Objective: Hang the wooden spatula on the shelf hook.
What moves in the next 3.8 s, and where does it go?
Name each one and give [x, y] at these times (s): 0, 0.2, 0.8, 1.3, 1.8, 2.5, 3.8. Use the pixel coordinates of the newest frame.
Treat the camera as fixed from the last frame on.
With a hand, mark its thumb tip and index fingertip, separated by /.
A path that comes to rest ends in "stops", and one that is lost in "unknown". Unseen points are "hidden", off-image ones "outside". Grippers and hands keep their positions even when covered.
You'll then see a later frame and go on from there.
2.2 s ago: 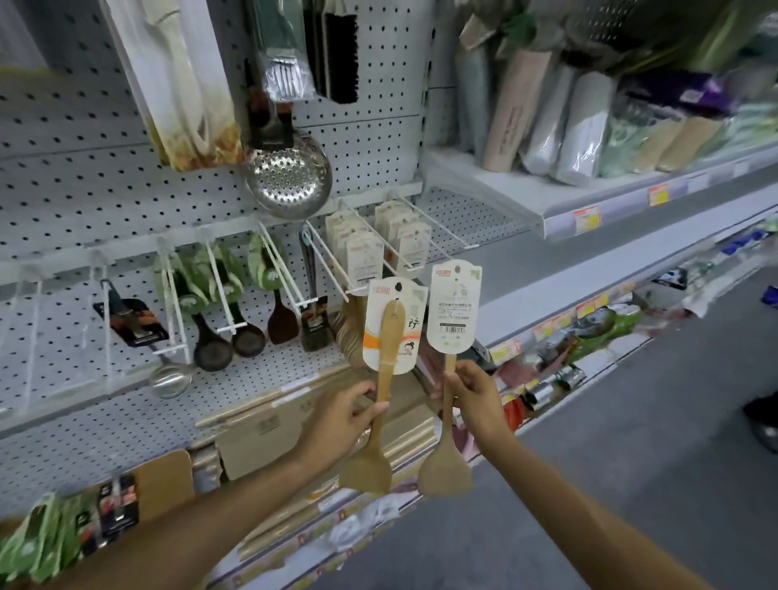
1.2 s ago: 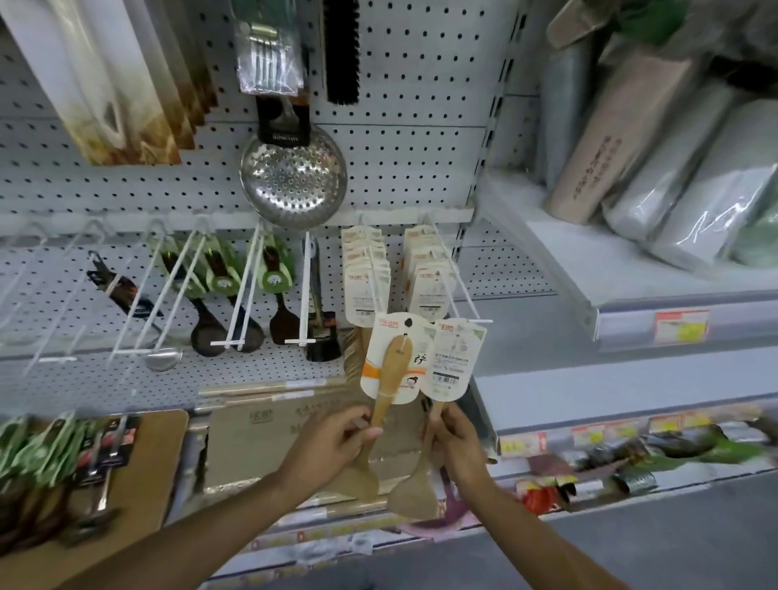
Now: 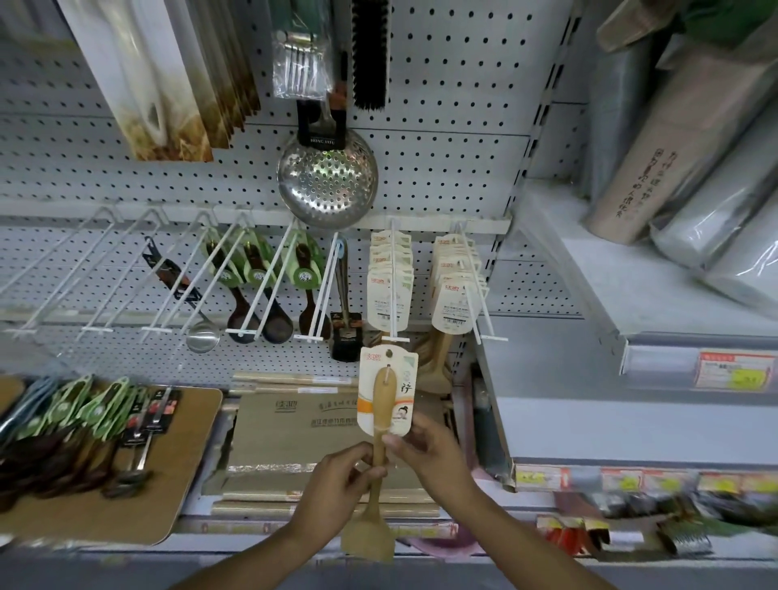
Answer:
wooden spatula with card label: [379, 448] [384, 447] [382, 434] [384, 404] [391, 341] [391, 341] hidden
left hand: [385, 466]/[383, 470] [390, 463]/[387, 471] [384, 464]/[387, 462] [383, 424]/[372, 429] [324, 404]/[325, 372] outside outside
right hand: [386, 437]/[384, 416] [393, 421]/[388, 417] [392, 392]/[383, 385] [391, 354]/[384, 348] [366, 378]/[365, 353] outside outside

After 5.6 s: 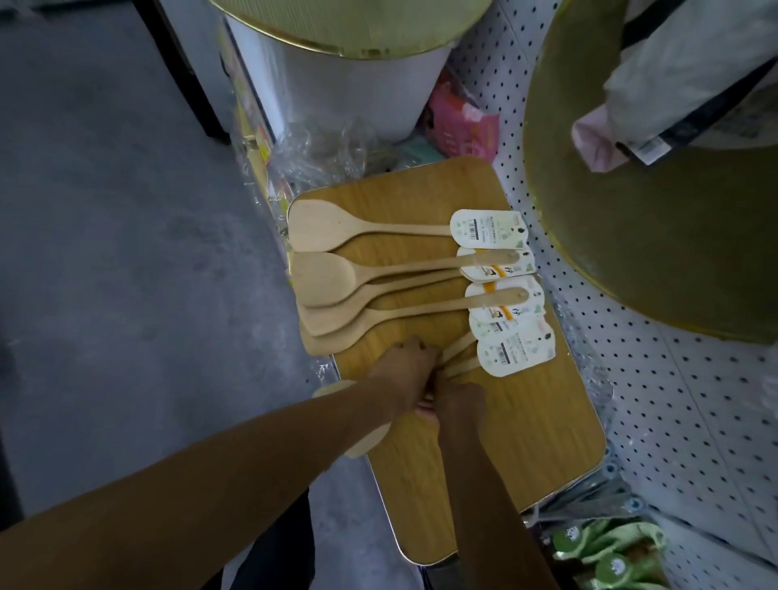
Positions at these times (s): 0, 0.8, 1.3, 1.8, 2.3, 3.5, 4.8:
wooden spatula with card label: [440, 359] [455, 428] [461, 569] hidden hidden hidden hidden
wooden spatula with card label: hidden hidden [471, 545] outside hidden hidden hidden
left hand: [427, 384]/[430, 364] [445, 451]/[449, 433] [414, 574]/[430, 564] unknown

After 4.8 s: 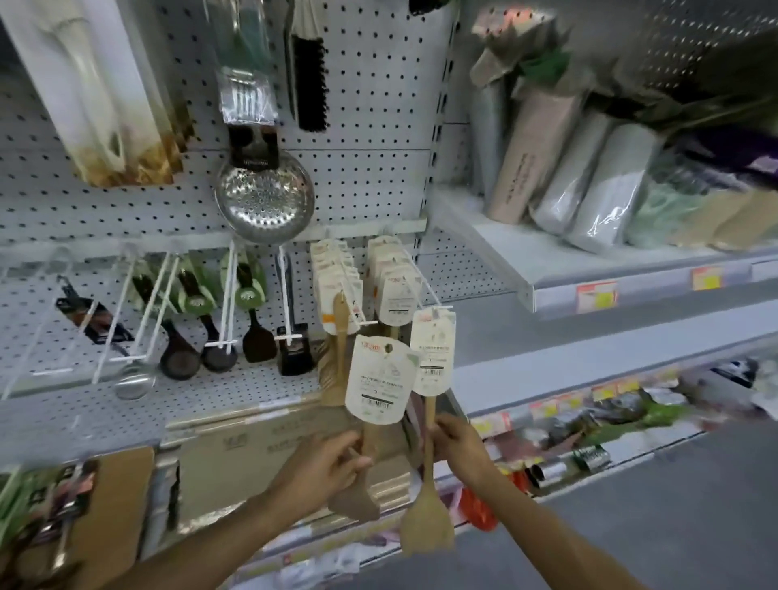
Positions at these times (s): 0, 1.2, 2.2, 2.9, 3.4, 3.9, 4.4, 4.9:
wooden spatula with card label: [370, 435] [363, 443] [353, 402] [345, 350] [345, 350] hidden hidden hidden
wooden spatula with card label: [429, 426] [395, 339] [395, 339] [395, 339] [395, 339] hidden hidden hidden
left hand: [370, 456]/[367, 453] [370, 463]/[365, 460] [361, 427]/[358, 427] [277, 413]/[280, 397] outside outside unknown
right hand: [431, 424]/[426, 437] [374, 415]/[365, 399] [354, 358]/[348, 353] [320, 402]/[313, 386] outside outside outside outside

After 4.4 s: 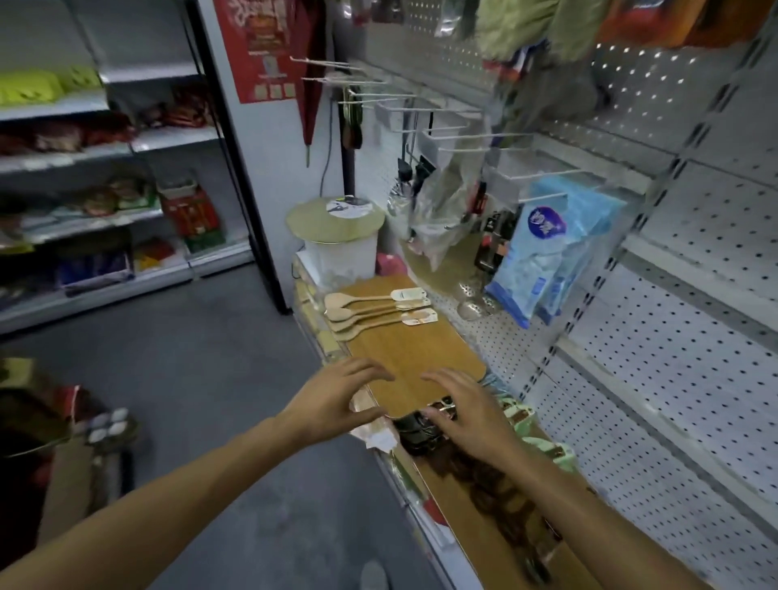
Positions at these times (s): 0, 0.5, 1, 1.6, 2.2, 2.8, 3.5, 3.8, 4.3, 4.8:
wooden spatula with card label: [376, 314] [376, 314] [376, 314] [373, 314] [381, 330] [381, 347] [481, 465] outside outside hidden
wooden spatula with card label: [382, 322] [382, 322] [382, 322] [378, 323] [393, 341] [384, 352] [492, 511] outside hidden hidden
left hand: [389, 410]/[394, 377] [347, 324]/[354, 310] [329, 296]/[341, 293] [360, 318]/[372, 310] [372, 323]/[374, 327] [364, 343]/[376, 341] [451, 463]/[466, 462] outside outside unknown
right hand: [422, 405]/[422, 370] [377, 328]/[380, 310] [349, 303]/[358, 297] [375, 317]/[369, 323] [382, 332]/[379, 340] [380, 343]/[374, 348] [466, 489]/[477, 496] outside unknown

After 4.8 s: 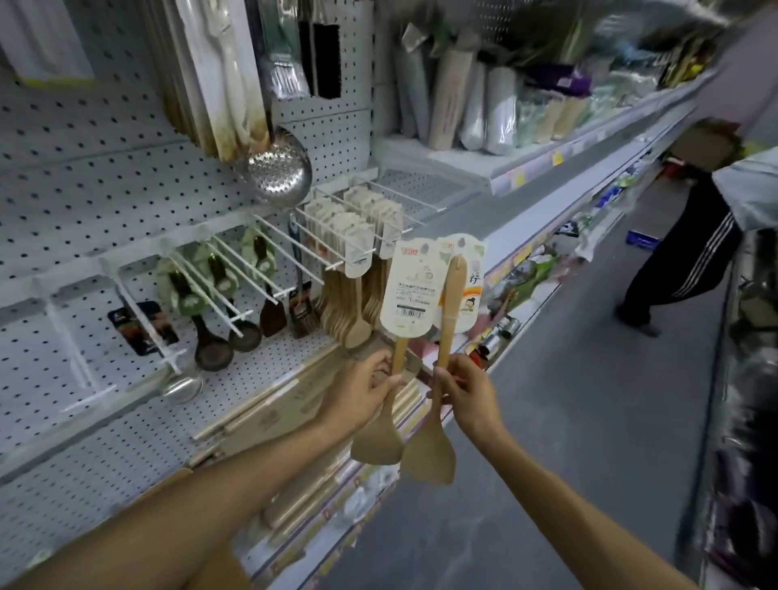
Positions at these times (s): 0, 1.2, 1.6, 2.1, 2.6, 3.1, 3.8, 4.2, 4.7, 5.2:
wooden spatula with card label: [399, 356] [413, 305] [408, 311] [415, 330] [409, 331] [394, 321] [359, 290] [359, 290] [359, 290] hidden
wooden spatula with card label: [442, 359] [440, 296] [419, 284] [397, 266] [397, 266] [397, 266] [397, 266] [397, 266] hidden hidden
left hand: [403, 376]/[402, 368] [428, 302]/[430, 297] [424, 304]/[422, 302] [426, 324]/[427, 321] [429, 343]/[430, 339] [412, 331]/[413, 330] [369, 326]/[356, 313] [326, 379]/[311, 360] outside unknown
right hand: [436, 369]/[438, 377] [443, 287]/[447, 299] [423, 276]/[424, 280] [418, 296]/[410, 291] [405, 291]/[399, 285] [390, 277]/[384, 271] [383, 301]/[376, 294] [344, 346]/[324, 339] outside outside

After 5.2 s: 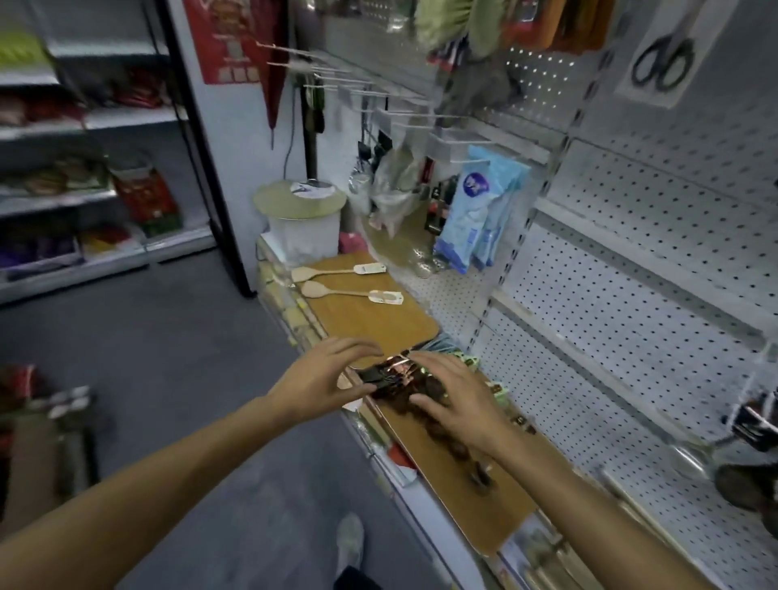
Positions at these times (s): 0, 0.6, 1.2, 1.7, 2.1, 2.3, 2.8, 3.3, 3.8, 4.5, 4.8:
wooden spatula with card label: [336, 271] [336, 271] [336, 271] [336, 271] [333, 273] [334, 282] [318, 274] [312, 254] [373, 302] [585, 580] outside
wooden spatula with card label: [349, 293] [349, 293] [349, 293] [349, 293] [345, 294] [345, 295] [336, 284] [320, 265] [377, 338] outside outside
left hand: [377, 387]/[381, 351] [313, 268]/[316, 253] [285, 234]/[293, 225] [310, 256]/[318, 248] [323, 270]/[329, 266] [321, 279]/[330, 274] [306, 270]/[307, 271] [288, 255]/[290, 249] [341, 305]/[341, 295] [540, 583]/[538, 583] outside
right hand: [410, 392]/[409, 352] [336, 273]/[337, 252] [300, 239]/[309, 228] [334, 270]/[341, 275] [346, 285]/[344, 294] [347, 289]/[343, 293] [331, 279]/[329, 283] [309, 258]/[308, 263] [357, 327]/[358, 330] outside outside

